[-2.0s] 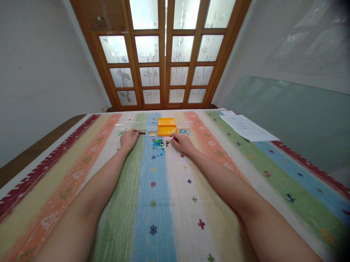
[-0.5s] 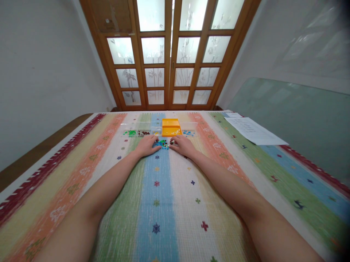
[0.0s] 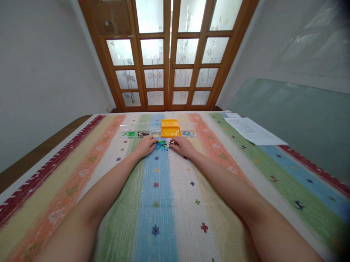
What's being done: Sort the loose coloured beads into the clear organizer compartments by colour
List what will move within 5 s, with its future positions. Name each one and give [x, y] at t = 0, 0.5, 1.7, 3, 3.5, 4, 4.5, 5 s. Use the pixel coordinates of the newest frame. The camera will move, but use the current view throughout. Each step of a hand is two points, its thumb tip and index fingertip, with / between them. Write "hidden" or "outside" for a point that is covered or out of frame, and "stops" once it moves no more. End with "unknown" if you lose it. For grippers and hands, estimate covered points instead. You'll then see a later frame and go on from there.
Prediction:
green bead: [156, 142] [154, 142] [137, 133] hidden hidden hidden hidden hidden
blue bead: hidden hidden [170, 145] [186, 132] hidden hidden hidden hidden
left hand: [156, 144]/[159, 143] [154, 143]/[156, 143] [138, 134]/[139, 134] [152, 144]/[154, 145] [153, 144]/[154, 145] [153, 144]/[154, 145] [153, 144]/[155, 145] [157, 149]/[158, 150]

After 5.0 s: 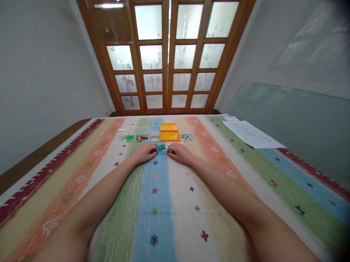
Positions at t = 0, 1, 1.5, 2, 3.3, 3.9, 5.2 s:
blue bead: [167, 152] [186, 136] hidden hidden hidden hidden hidden
blue bead: hidden hidden hidden hidden hidden [168, 150] [186, 133]
left hand: [156, 153]/[157, 154] [161, 155]/[161, 156] [161, 154]/[164, 151] [161, 154]/[164, 152] [158, 151]/[161, 150] [158, 151]/[161, 150] [153, 146]/[156, 146]
right hand: [168, 154]/[168, 154] [188, 136]/[186, 135] [175, 151]/[175, 152] [175, 152]/[173, 153] [174, 146]/[172, 147] [169, 152]/[167, 152] [188, 135]/[185, 133]

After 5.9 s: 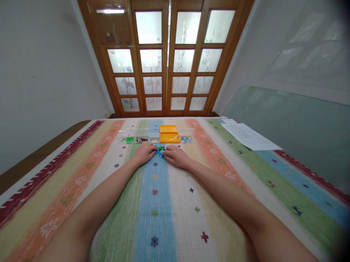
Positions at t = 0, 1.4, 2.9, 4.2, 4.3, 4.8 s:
green bead: hidden hidden [160, 152] [134, 138] [132, 138] [130, 139]
left hand: [155, 152]/[158, 152] [157, 153]/[158, 154] [161, 155]/[161, 155] [135, 139]/[135, 140] [133, 139]/[133, 140] [131, 140]/[131, 140]

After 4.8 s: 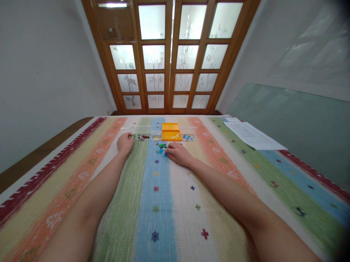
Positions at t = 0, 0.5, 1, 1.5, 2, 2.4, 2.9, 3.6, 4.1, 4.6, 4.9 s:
blue bead: [167, 151] [181, 138] [186, 136] hidden hidden hidden hidden hidden hidden hidden hidden
blue bead: hidden hidden hidden hidden [168, 149] [174, 142] [188, 134] hidden hidden hidden hidden
blue bead: hidden hidden hidden hidden hidden hidden hidden hidden [168, 152] [168, 151] [176, 141]
left hand: [133, 137]/[133, 137] [134, 138]/[135, 137] [143, 139]/[144, 139] [150, 145]/[151, 145] stops
right hand: [167, 154]/[165, 154] [181, 138]/[180, 139] [187, 136]/[185, 136] [165, 153]/[160, 150] [169, 150]/[169, 151] [175, 142]/[174, 144] [190, 134]/[188, 134] [182, 140]/[178, 139] [169, 154]/[166, 153] [168, 152]/[167, 153] [176, 142]/[176, 143]

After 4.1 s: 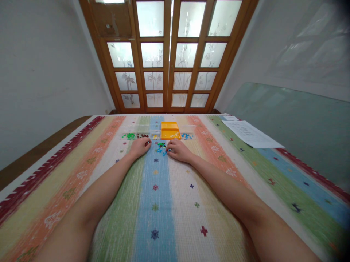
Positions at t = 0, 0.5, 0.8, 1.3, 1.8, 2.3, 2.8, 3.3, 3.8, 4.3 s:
blue bead: [167, 151] [167, 150] [175, 139] [192, 133] hidden hidden hidden hidden hidden hidden
blue bead: hidden hidden hidden hidden hidden [165, 152] [170, 148] [184, 135] [186, 135] hidden
right hand: [168, 153]/[166, 152] [167, 151]/[167, 152] [175, 140]/[175, 141] [193, 133]/[193, 133] [184, 136]/[182, 136] [167, 154]/[166, 154] [171, 148]/[170, 149] [185, 136]/[185, 137] [187, 136]/[185, 136] [171, 146]/[169, 147]

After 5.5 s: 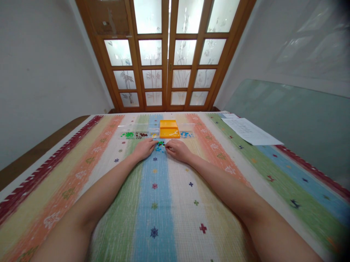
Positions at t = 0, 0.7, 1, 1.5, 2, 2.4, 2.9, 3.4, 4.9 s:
blue bead: [166, 147] [177, 136] [183, 133] [185, 131] hidden hidden hidden hidden hidden
green bead: hidden [156, 144] [155, 143] [154, 143] [151, 140] [135, 134] [128, 132] hidden hidden
left hand: [155, 145]/[159, 143] [155, 146]/[157, 145] [154, 146]/[155, 146] [153, 146]/[155, 146] [149, 143]/[151, 142] [134, 134]/[135, 133] [128, 134]/[128, 133] [152, 144]/[154, 143] [153, 145]/[154, 144]
right hand: [166, 149]/[166, 150] [178, 137]/[176, 137] [185, 134]/[182, 133] [187, 133]/[184, 132] [186, 133]/[183, 133] [186, 132]/[184, 132] [184, 133]/[181, 133] [180, 137]/[177, 136] [163, 154]/[163, 153]

